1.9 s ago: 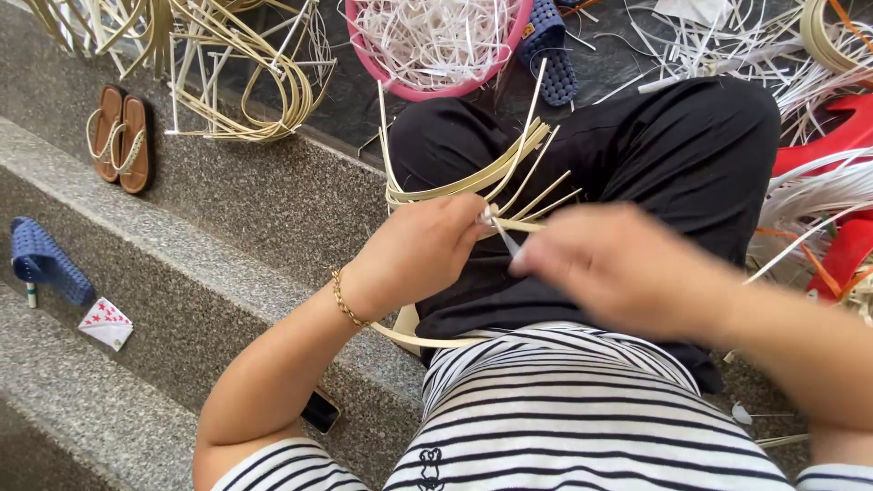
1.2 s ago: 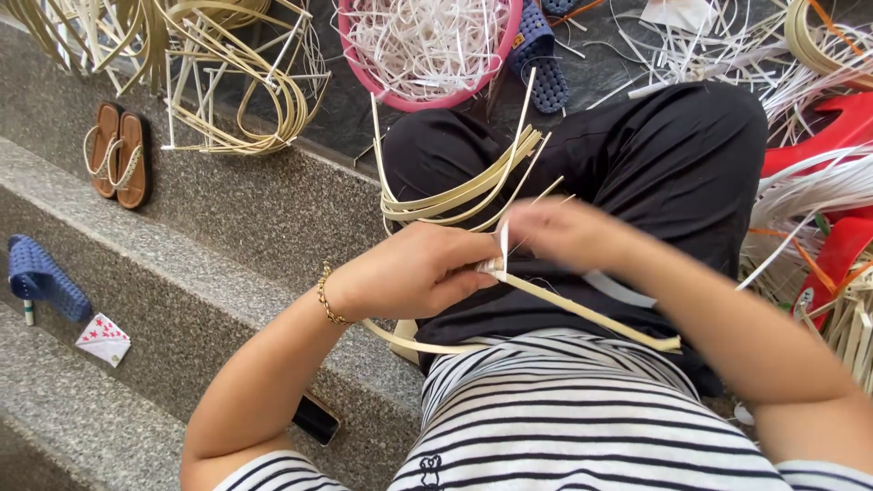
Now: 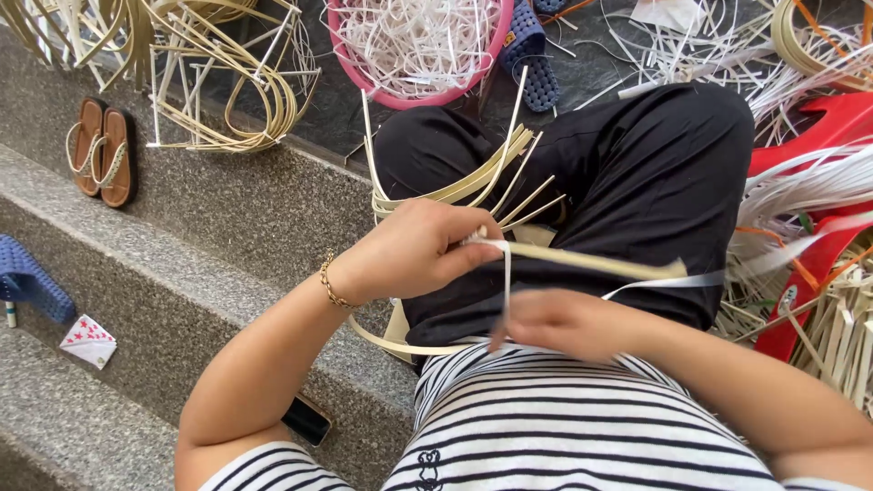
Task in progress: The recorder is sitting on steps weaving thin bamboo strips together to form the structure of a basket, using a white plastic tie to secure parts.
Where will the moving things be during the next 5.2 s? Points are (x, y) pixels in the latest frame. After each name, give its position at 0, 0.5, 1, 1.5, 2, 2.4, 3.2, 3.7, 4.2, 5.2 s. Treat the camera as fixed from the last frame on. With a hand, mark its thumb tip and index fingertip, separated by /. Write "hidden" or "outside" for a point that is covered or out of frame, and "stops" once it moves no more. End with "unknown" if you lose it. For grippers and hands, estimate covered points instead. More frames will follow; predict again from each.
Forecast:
bent bamboo frame with crossbar: (464, 252) (467, 260) (450, 258) (458, 276) (457, 269) (459, 265) (448, 255) (446, 258) (456, 263) (446, 263)
white plastic tie: (507, 280) (522, 236) (509, 281) (514, 309) (510, 291) (511, 289) (526, 276) (501, 284) (510, 282) (524, 221)
left hand: (495, 253)/(490, 243) (497, 262)/(499, 254) (479, 252)/(474, 246) (489, 279)/(469, 267) (487, 267)/(482, 265) (492, 265)/(482, 260) (492, 263)/(474, 261) (471, 236)/(461, 243) (498, 265)/(485, 266) (491, 263)/(477, 268)
right hand: (516, 322)/(503, 334) (557, 241)/(554, 246) (538, 298)/(532, 300) (522, 277)/(488, 258) (523, 324)/(517, 339) (538, 332)/(518, 339) (564, 303)/(540, 307) (530, 312)/(513, 317) (516, 298)/(504, 307) (551, 226)/(546, 232)

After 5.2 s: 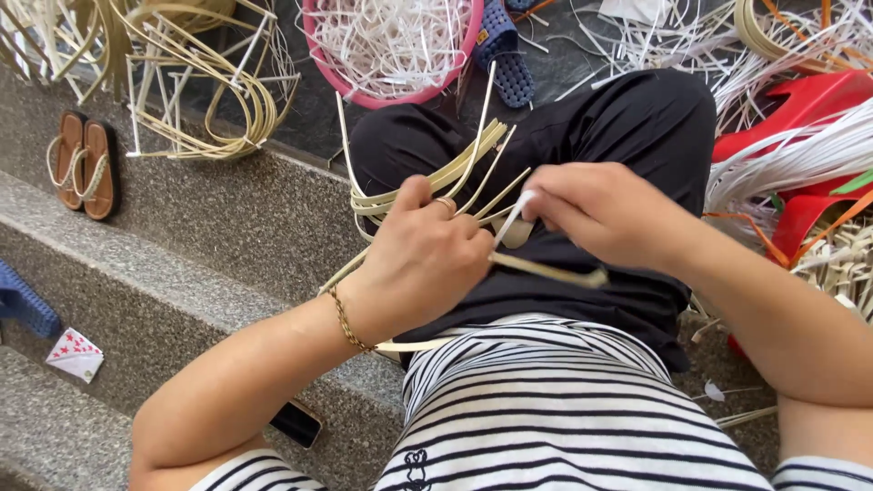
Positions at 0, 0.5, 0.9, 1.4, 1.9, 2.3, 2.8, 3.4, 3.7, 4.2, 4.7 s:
bent bamboo frame with crossbar: (436, 259) (434, 248) (430, 249) (435, 257) (431, 257) (428, 255) (410, 248) (417, 256) (417, 257) (406, 250) (400, 245)
white plastic tie: (513, 218) (511, 260) (509, 266) (504, 286) (506, 238) (506, 236) (507, 270) (509, 252) (501, 289) (509, 251) (502, 292)
left hand: (481, 258)/(467, 264) (472, 251)/(459, 254) (478, 258)/(462, 260) (482, 258)/(478, 257) (493, 277)/(480, 271) (491, 279)/(479, 274) (485, 263)/(468, 261) (502, 289)/(492, 282) (495, 283)/(489, 280) (494, 288)/(482, 282) (494, 277)/(480, 275)
right hand: (540, 222)/(535, 229) (540, 278)/(530, 277) (540, 290)/(520, 291) (515, 304)/(501, 306) (519, 243)/(519, 255) (521, 241)/(518, 250) (540, 285)/(520, 293) (518, 262)/(511, 278) (516, 312)/(502, 317) (524, 258)/(523, 268) (530, 309)/(514, 312)

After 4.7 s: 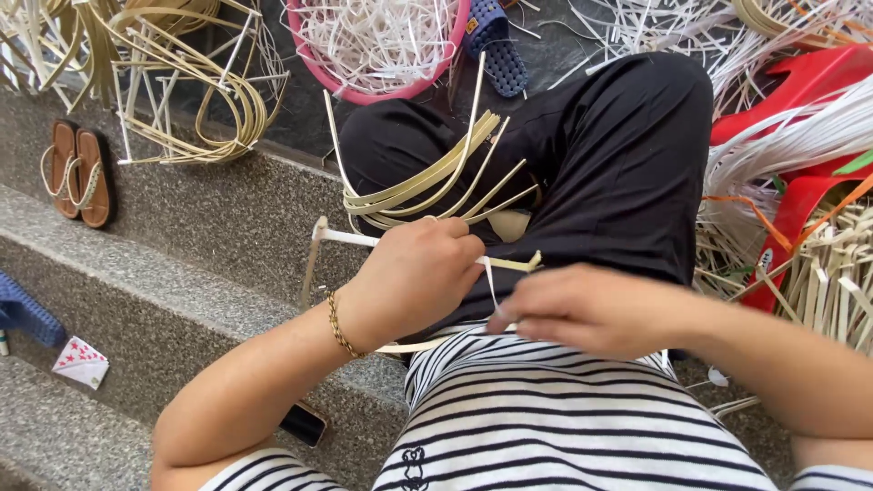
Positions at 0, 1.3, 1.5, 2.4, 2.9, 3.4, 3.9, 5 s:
bent bamboo frame with crossbar: (382, 248) (385, 251) (377, 247) (382, 246) (352, 222) (298, 295) (333, 301) (365, 303)
white plastic tie: (491, 286) (499, 252) (493, 291) (506, 250) (476, 207) (226, 139) (297, 170) (402, 148)
left hand: (481, 272)/(467, 271) (491, 287)/(483, 283) (480, 273)/(467, 271) (496, 281)/(492, 274) (471, 236)/(467, 222) (352, 178)/(355, 164) (419, 226)/(426, 209) (442, 239)/(443, 238)
right hand: (520, 301)/(506, 304) (508, 256)/(513, 274) (516, 325)/(505, 337) (516, 259)/(514, 270) (483, 190)/(472, 177) (469, 270)/(452, 255) (455, 238)/(433, 211) (443, 218)/(433, 212)

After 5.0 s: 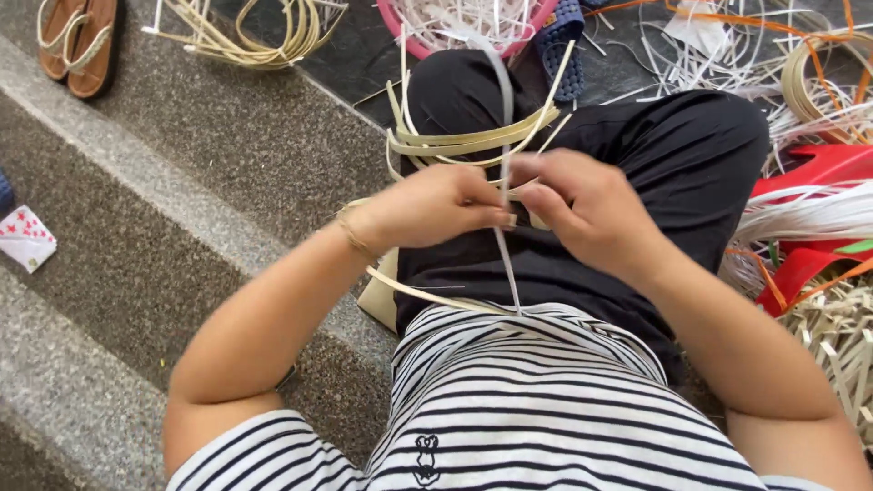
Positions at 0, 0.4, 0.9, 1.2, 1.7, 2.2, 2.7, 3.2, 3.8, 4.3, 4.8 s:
bent bamboo frame with crossbar: (402, 259) (385, 239) (382, 232) (394, 232) (398, 228) (398, 233) (396, 224) (406, 243) (397, 236) stops
white plastic tie: (505, 123) (486, 147) (515, 281) (524, 184) (544, 287) (560, 179) (542, 230) (537, 245) (544, 239) (541, 236) (524, 257)
left hand: (505, 223)/(500, 224) (516, 239)/(520, 225) (507, 223)/(514, 213) (531, 229)/(538, 224) (536, 229)/(540, 217) (551, 251)/(542, 237) (544, 241)/(537, 228) (547, 260)/(545, 248) (540, 248)/(530, 236) (535, 247)/(535, 236) (521, 253)/(540, 241)
right hand: (518, 202)/(505, 195) (513, 182)/(512, 177) (541, 278)/(514, 256) (543, 191)/(530, 216) (568, 281)/(555, 266) (548, 205)/(536, 221) (569, 278)/(543, 257) (564, 220)/(538, 208) (550, 245)/(564, 222) (557, 215)/(552, 207) (533, 248)/(525, 235)

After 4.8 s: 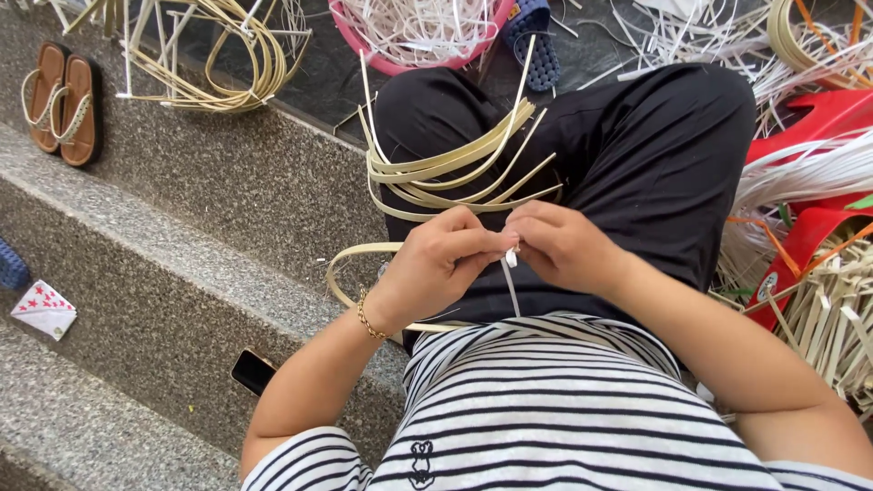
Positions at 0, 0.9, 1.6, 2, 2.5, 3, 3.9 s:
bent bamboo frame with crossbar: (382, 259) (263, 223) (318, 222) stops
white plastic tie: (511, 255) (171, 146) (278, 191) stops
long bamboo strip: hidden hidden hidden (433, 169) (283, 191) (443, 305) (403, 300)
left hand: (498, 259)/(514, 245) (152, 201)/(136, 177) (423, 183)/(420, 156) (420, 175)/(414, 162) (254, 258)/(266, 234) (499, 186)/(511, 134) (471, 161)/(471, 143)
right hand: (514, 249)/(503, 238) (568, 199)/(543, 192) (604, 204)/(587, 189) (605, 204)/(588, 193) (468, 292)/(431, 242) (622, 268)/(614, 256) outside

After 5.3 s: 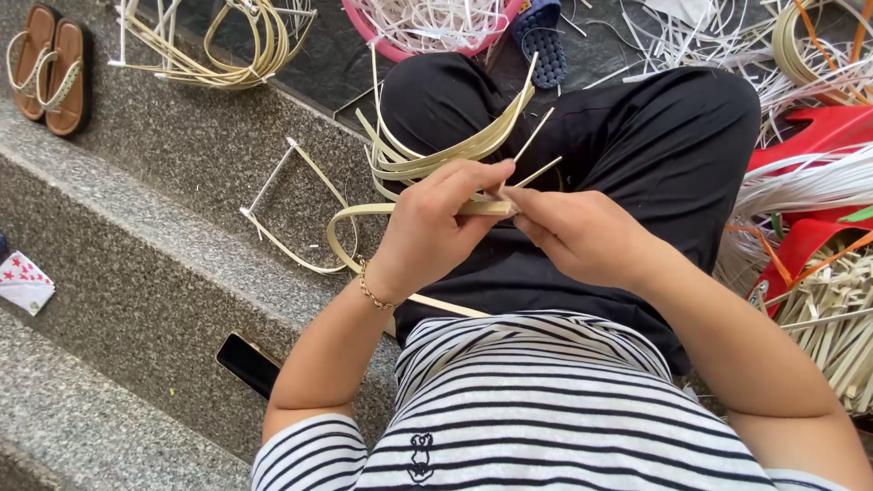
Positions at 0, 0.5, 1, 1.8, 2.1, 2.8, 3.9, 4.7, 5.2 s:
long bamboo strip: (341, 225) (367, 286) (350, 284) (338, 233) (339, 231) (390, 190) (400, 197) (384, 200) (364, 217)
short bamboo crosspiece with folded ends: (507, 202) (572, 221) (542, 226) (508, 242) (505, 244) (527, 244) (540, 238) (541, 254) (531, 254)
left hand: (505, 212)/(508, 167) (438, 188)/(454, 151) (326, 122)/(343, 123) (498, 190)/(506, 176) (505, 195)/(514, 179) (524, 192)/(537, 180) (528, 190)/(541, 178) (545, 204)/(555, 196) (545, 205)/(551, 192)
right hand: (520, 228)/(505, 194) (569, 204)/(546, 196) (540, 216)/(521, 219) (498, 227)/(490, 232) (497, 230)/(501, 243) (602, 186)/(597, 177) (759, 85)/(753, 91) unknown

